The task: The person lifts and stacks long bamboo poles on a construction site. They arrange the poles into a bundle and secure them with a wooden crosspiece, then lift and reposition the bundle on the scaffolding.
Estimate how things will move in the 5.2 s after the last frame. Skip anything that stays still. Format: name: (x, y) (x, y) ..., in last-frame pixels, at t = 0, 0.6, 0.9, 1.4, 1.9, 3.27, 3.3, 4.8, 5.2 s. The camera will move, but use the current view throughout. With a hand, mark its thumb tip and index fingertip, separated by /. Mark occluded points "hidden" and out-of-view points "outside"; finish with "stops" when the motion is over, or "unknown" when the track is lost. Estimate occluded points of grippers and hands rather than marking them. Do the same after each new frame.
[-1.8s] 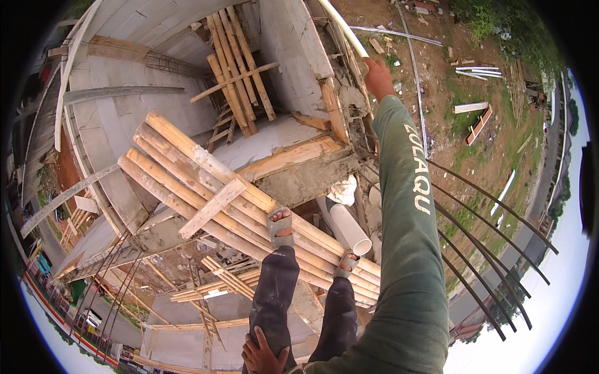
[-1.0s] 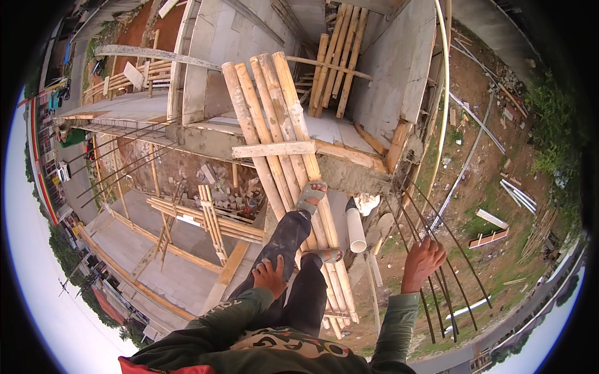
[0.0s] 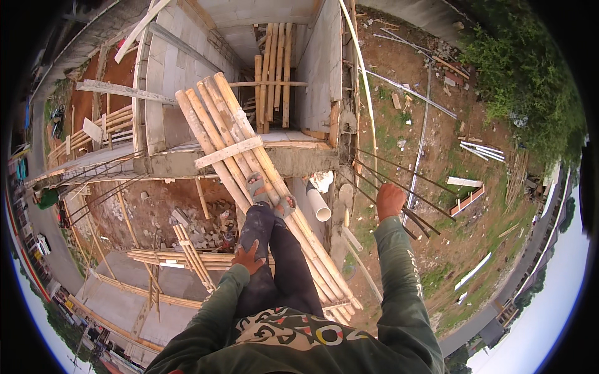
left hand: (265, 261)/(255, 241) (250, 252)/(239, 233) (248, 237)/(237, 219) (256, 229)/(241, 213) (295, 204)/(279, 192) (280, 192)/(268, 184) (278, 192)/(266, 185) (221, 189)/(225, 193) (219, 183)/(223, 188)
right hand: (387, 191)/(386, 195) (391, 188)/(391, 194) (394, 185)/(394, 193) (390, 190)/(391, 198) (377, 175)/(379, 180) (371, 180)/(373, 182) (370, 181)/(372, 183) (292, 196)/(295, 201) (296, 195)/(293, 202)

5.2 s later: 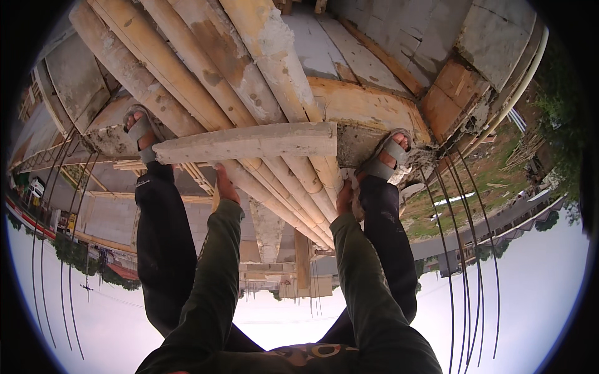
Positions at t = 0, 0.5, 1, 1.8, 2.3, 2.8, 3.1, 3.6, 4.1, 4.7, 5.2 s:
bamboo pole bundle with wooden crosspieces: (271, 168) (241, 133) (182, 97) (172, 86) (225, 124) (228, 117) (229, 115) (227, 109) (235, 115) (215, 96) (203, 92)
left hand: (216, 165)/(222, 159) (187, 147)/(198, 136) (134, 113)/(149, 108) (133, 84)/(129, 100) (205, 169)/(200, 175) (214, 182)/(223, 173) (222, 182)/(226, 176) (197, 159)/(206, 151) (210, 176)/(219, 167) (200, 173)/(208, 165) (185, 167)/(192, 159)
right hand: (347, 177)/(337, 178) (343, 171)/(333, 175) (301, 141)/(309, 130) (262, 82)/(284, 84) (335, 183)/(349, 179) (344, 181)/(343, 180) (349, 185)/(345, 187) (342, 175)/(341, 172) (348, 172)/(342, 176) (330, 165)/(311, 175) (326, 166)/(317, 172)

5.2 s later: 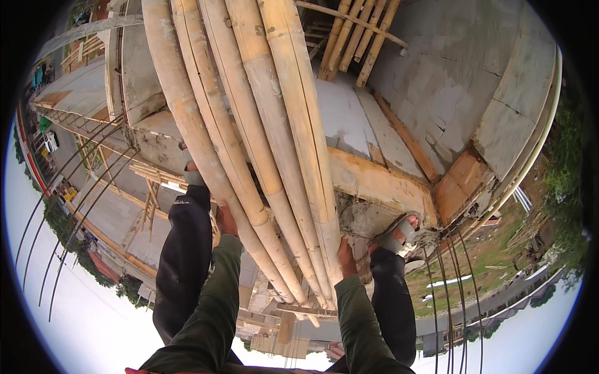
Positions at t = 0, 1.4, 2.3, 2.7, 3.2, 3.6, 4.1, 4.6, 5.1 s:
bamboo pole bundle with wooden crosspieces: (257, 140) (254, 120) (239, 78) (233, 41) (252, 40) (268, 77) (257, 24) (266, 19) (273, 22)
left hand: (221, 201)/(227, 195) (228, 208)/(239, 206) (226, 224)/(239, 214) (197, 166)/(215, 163) (197, 90)/(206, 97) (224, 169)/(227, 162) (224, 148)/(235, 144) (222, 114)/(230, 115) (244, 129)/(244, 122)
right hand: (343, 233)/(334, 237) (335, 146)/(312, 155) (340, 186)/(321, 181) (342, 84)/(316, 95) (324, 7)/(327, 13) (362, 172)/(377, 157) (334, 149)/(339, 134) (346, 128)/(345, 115) (361, 156)/(358, 133)

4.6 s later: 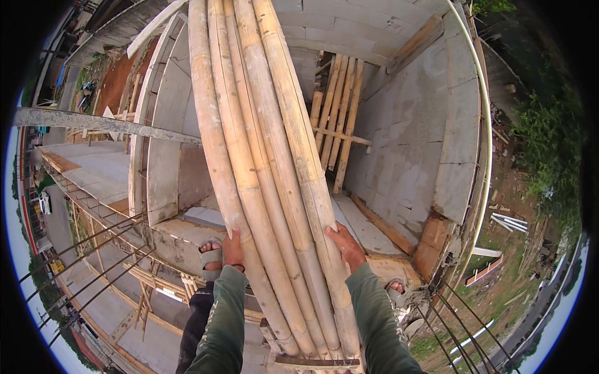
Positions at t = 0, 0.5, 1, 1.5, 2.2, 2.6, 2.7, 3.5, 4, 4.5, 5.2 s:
bamboo pole bundle with wooden crosspieces: (262, 154) (268, 158) (274, 175) (262, 172) (265, 173) (262, 162) (264, 164) (315, 143) (337, 145) (330, 198) (331, 205)
left hand: (235, 227)/(239, 228) (254, 238)/(253, 233) (249, 247)/(249, 243) (239, 253)/(239, 248) (221, 227)/(234, 226) (228, 229)/(230, 221) (230, 228)/(231, 220) (259, 209)/(257, 194) (295, 117)/(293, 116) (278, 204)/(278, 202) (288, 219)/(283, 218)
right hand: (326, 229)/(324, 221) (339, 246)/(335, 232) (330, 254)/(332, 240) (317, 223)/(322, 207) unknown

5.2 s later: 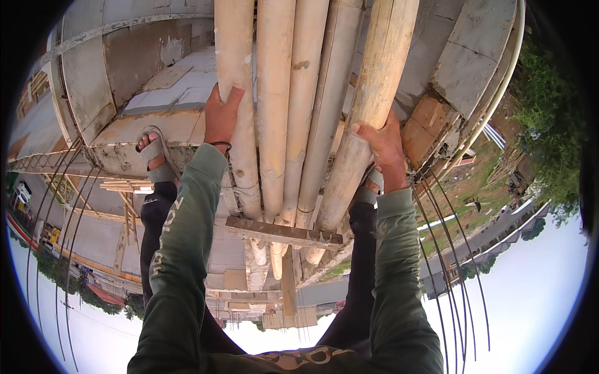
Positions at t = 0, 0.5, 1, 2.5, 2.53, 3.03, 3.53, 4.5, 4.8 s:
bamboo pole bundle with wooden crosspieces: (301, 56) (298, 60) (304, 57) (281, 110) (284, 108) (306, 105) (329, 173) (341, 116) (356, 121)
left hand: (238, 80)/(232, 80) (242, 80)/(230, 83) (243, 84)/(222, 86) (243, 80)/(222, 81) (242, 80)/(222, 81) (235, 60)/(222, 63) (236, 70)/(233, 67) (278, 71)/(263, 64) (274, 63)/(254, 56)
right hand: (352, 116)/(364, 98) (354, 98)/(374, 101) (320, 99)/(381, 106) (323, 99)/(382, 104) (322, 98)/(381, 104) (268, 167)/(301, 169) (273, 198)/(279, 211) (312, 199)/(315, 210) (329, 202)/(328, 207)

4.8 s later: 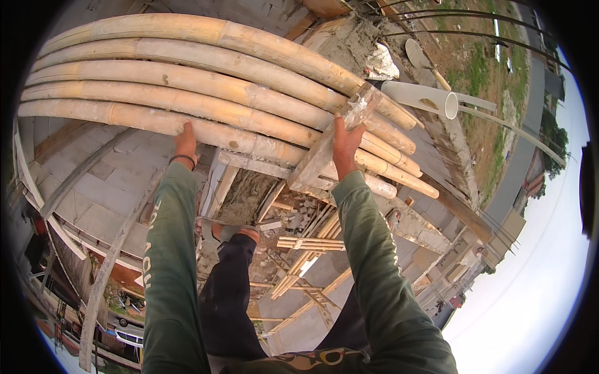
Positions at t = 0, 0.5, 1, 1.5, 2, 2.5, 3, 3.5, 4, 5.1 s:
bamboo pole bundle with wooden crosspieces: (192, 84) (193, 83) (177, 83) (185, 87) (236, 84) stops
left hand: (188, 120)/(188, 129) (187, 122)/(185, 135) (191, 123)/(186, 135) (180, 220)/(159, 220) (239, 193)/(207, 162) unknown
right hand: (338, 116)/(353, 120) (335, 117)/(355, 120) (331, 127)/(350, 122) (320, 130)/(341, 139) (374, 181)/(376, 187) (397, 277)/(378, 275) (341, 365)/(326, 360) (355, 342)/(332, 336) (301, 339)/(278, 329) (304, 198)/(288, 204)

